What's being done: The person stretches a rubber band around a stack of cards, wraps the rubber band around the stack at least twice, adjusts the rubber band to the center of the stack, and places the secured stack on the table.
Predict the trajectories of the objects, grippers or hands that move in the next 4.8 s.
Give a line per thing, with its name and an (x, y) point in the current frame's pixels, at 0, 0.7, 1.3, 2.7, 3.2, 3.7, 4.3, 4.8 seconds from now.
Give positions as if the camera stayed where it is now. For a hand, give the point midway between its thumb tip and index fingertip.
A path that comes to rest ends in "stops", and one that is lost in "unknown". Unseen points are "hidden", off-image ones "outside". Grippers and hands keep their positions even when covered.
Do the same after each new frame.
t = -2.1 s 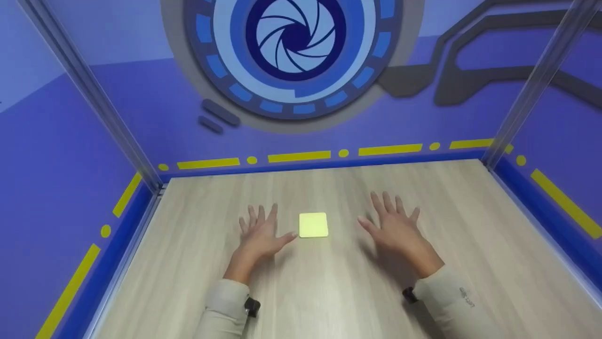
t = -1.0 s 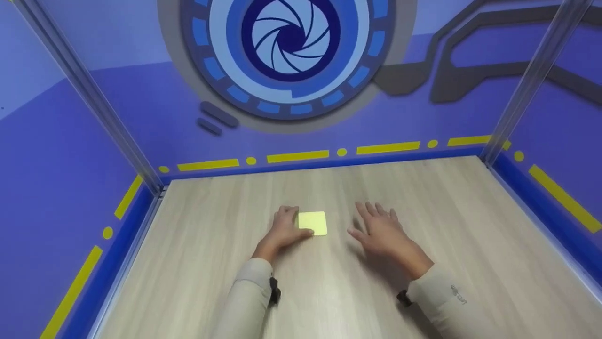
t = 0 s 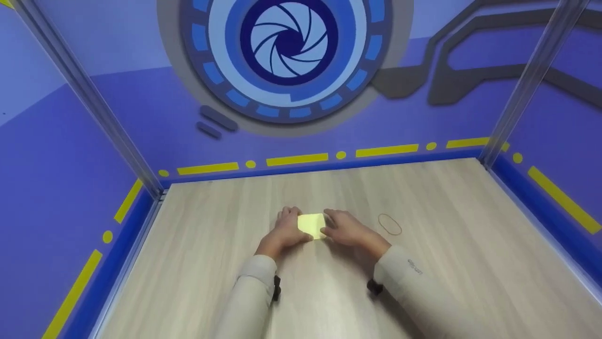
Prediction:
stack of yellow cards: (311, 225) (312, 225) (312, 224) (313, 210) (314, 209) (315, 209) (314, 211) (311, 206)
left hand: (311, 229) (311, 228) (311, 226) (305, 213) (306, 211) (308, 213) (306, 215) (304, 210)
right hand: (327, 222) (326, 218) (327, 223) (330, 206) (331, 209) (330, 211) stops

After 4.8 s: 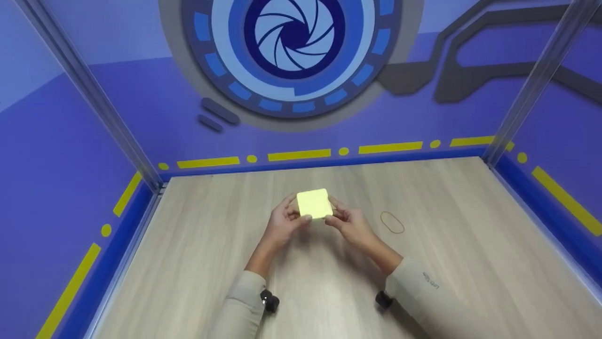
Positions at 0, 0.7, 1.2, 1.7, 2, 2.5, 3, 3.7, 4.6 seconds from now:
right hand: (330, 210) (332, 211) (333, 213) (365, 211) (394, 213) (403, 225) (404, 233) (404, 231) (394, 220)

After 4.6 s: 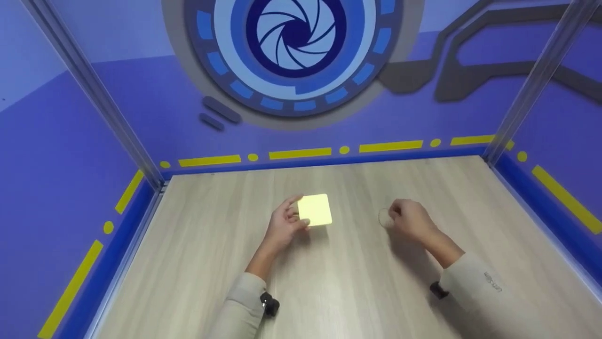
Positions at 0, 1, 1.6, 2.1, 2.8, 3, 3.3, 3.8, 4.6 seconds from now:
stack of yellow cards: (314, 210) (324, 214) (322, 210) (321, 203) (317, 195) (316, 194) (315, 195) (318, 192) (320, 191)
brown rubber band: (387, 218) (338, 210) (338, 204) (332, 199) (328, 191) stops
left hand: (308, 212) (318, 213) (316, 210) (314, 205) (309, 201) stops
right hand: (394, 218) (338, 207) (342, 197) (339, 204) (336, 217) stops

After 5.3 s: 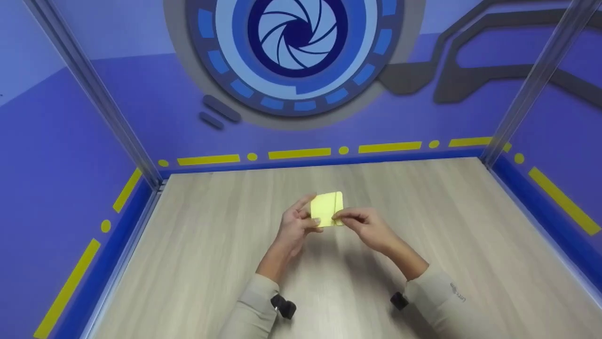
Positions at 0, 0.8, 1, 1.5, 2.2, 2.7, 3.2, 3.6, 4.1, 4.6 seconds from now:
stack of yellow cards: (326, 209) (334, 227) (337, 228) (336, 225) (335, 214) (331, 217) (330, 219) (337, 223) (332, 209) (328, 199)
brown rubber band: (335, 207) (344, 227) (346, 229) (347, 226) (344, 216) (339, 219) (337, 221) (342, 226) (339, 209) (331, 198)
left hand: (321, 210) (330, 223) (332, 223) (332, 221) (328, 212) (325, 213) (323, 214) (329, 217) (325, 207) (320, 202)
right hand: (340, 222) (352, 207) (350, 210) (348, 208) (351, 206) (346, 209) (343, 210) (342, 214) (344, 209) (335, 220)

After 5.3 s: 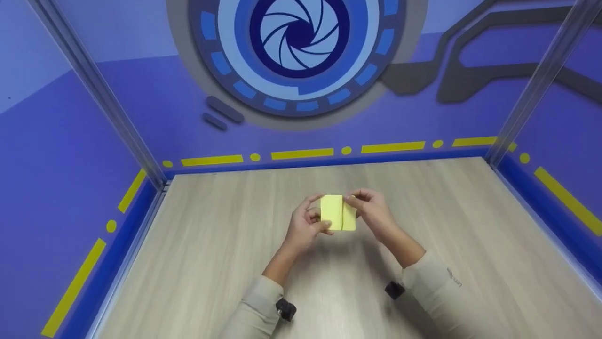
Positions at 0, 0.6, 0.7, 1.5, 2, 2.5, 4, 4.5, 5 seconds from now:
stack of yellow cards: (338, 213) (345, 220) (344, 220) (341, 217) (330, 202) (329, 202) (326, 212) (330, 215) (328, 221)
brown rubber band: (342, 213) (349, 223) (348, 223) (342, 219) (332, 202) (329, 202) (327, 212) (331, 215) (329, 221)
left hand: (331, 211) (340, 217) (340, 216) (334, 214) (322, 203) (321, 204) (319, 213) (321, 216) (320, 221)
right hand: (347, 202) (340, 206) (340, 205) (344, 208) (341, 217) (332, 223) (344, 227) (347, 217) (344, 225)

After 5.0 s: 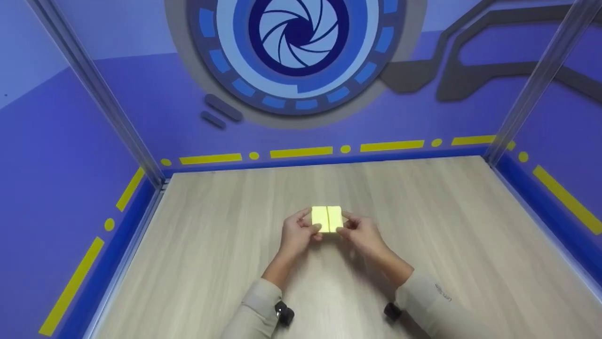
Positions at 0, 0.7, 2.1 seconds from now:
right hand: (343, 224) (338, 235) (339, 223)

